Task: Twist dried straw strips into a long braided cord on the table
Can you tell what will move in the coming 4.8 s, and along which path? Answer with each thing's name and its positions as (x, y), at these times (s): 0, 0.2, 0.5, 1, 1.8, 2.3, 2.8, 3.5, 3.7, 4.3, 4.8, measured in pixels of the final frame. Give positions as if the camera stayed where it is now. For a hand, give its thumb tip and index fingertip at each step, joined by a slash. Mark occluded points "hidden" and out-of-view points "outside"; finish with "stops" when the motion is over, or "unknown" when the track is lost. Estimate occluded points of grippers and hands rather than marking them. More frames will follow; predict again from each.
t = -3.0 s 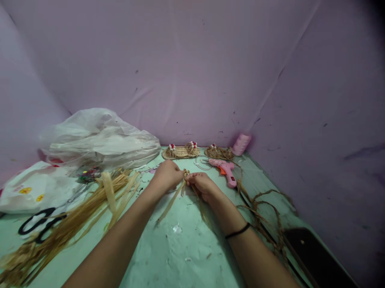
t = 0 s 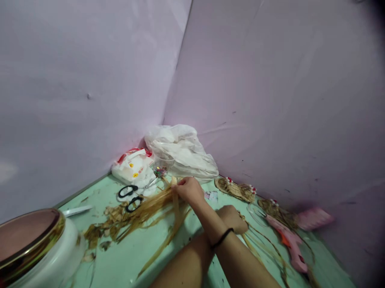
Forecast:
pale dried straw strip: (176, 205) (176, 202) (255, 209) (306, 271) (265, 251) (264, 248) (256, 241) (265, 251) (265, 253) (235, 252) (225, 241)
right hand: (173, 186)/(177, 189) (177, 182)/(180, 186) (244, 175)/(246, 179) (280, 236)/(286, 243) (252, 225)/(247, 225) (252, 228)/(247, 230) (250, 228)/(244, 226) (247, 226)/(243, 224) (248, 230)/(244, 228) (247, 230)/(240, 228) (253, 223)/(247, 221)

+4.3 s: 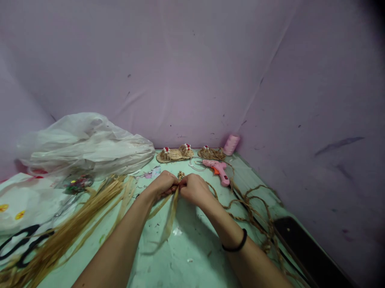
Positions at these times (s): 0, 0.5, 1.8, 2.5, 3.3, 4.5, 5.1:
pale dried straw strip: (171, 216) (162, 213) hidden hidden hidden hidden hidden
left hand: (178, 185)/(174, 188) (177, 184)/(172, 183) (187, 196)/(185, 195) (185, 185)/(186, 187) (180, 189)/(180, 189) unknown
right hand: (182, 189)/(180, 190) (188, 179)/(185, 180) (185, 186)/(184, 186) (185, 187)/(184, 186) (184, 192)/(184, 192) (186, 188)/(185, 188) (185, 189)/(184, 189)

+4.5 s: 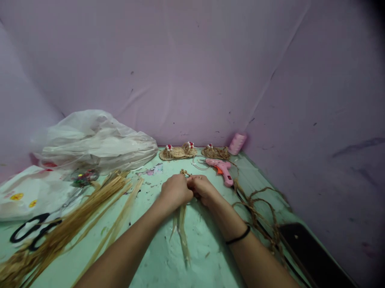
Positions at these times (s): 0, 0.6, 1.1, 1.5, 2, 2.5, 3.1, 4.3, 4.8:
braided straw cord: (184, 174) (184, 179) (183, 178) (183, 178) (183, 180) (185, 175) (183, 179) (183, 182) (180, 180)

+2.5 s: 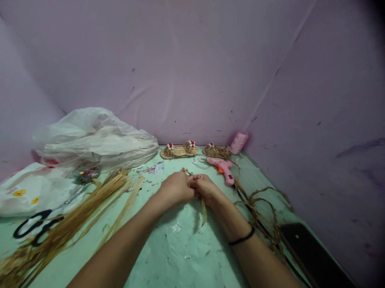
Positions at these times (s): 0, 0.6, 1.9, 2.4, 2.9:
braided straw cord: (186, 174) (184, 178) (184, 181) (181, 179) (180, 178)
left hand: (189, 191)/(189, 193) (183, 188)/(181, 188) (183, 188)/(178, 188) (179, 187)/(176, 187) (177, 191)/(176, 194)

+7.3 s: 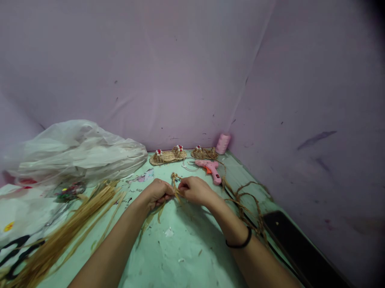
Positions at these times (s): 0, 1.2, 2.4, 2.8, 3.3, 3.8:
pale dried straw strip: (186, 203) (192, 204) (167, 227) (156, 227) (156, 234) hidden
left hand: (173, 193)/(171, 195) (175, 192)/(170, 196) (169, 196)/(169, 198) (173, 193)/(175, 196) (172, 196)/(170, 199) (179, 216)/(175, 217)
right hand: (182, 192)/(181, 194) (178, 189)/(180, 191) (178, 194)/(177, 194) (173, 192)/(175, 191) (177, 194)/(175, 192) (178, 189)/(176, 188)

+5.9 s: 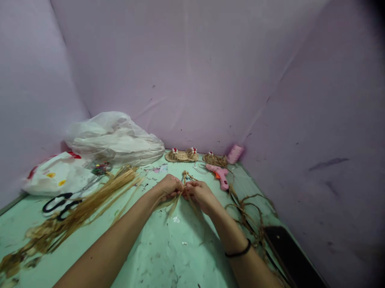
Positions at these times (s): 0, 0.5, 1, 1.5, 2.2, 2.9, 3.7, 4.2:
left hand: (182, 189)/(182, 191) (180, 194)/(179, 198) (179, 177)/(180, 176) (183, 192)/(181, 191) (184, 189)/(181, 189) (182, 193)/(182, 196) (186, 191)/(183, 193) (183, 191)/(180, 192)
right hand: (186, 186)/(184, 188) (185, 191)/(185, 192) (187, 189)/(188, 190) (187, 192)/(185, 192) (190, 181)/(189, 184) (187, 191)/(185, 192) (184, 191)/(183, 192) (186, 194)/(185, 197)

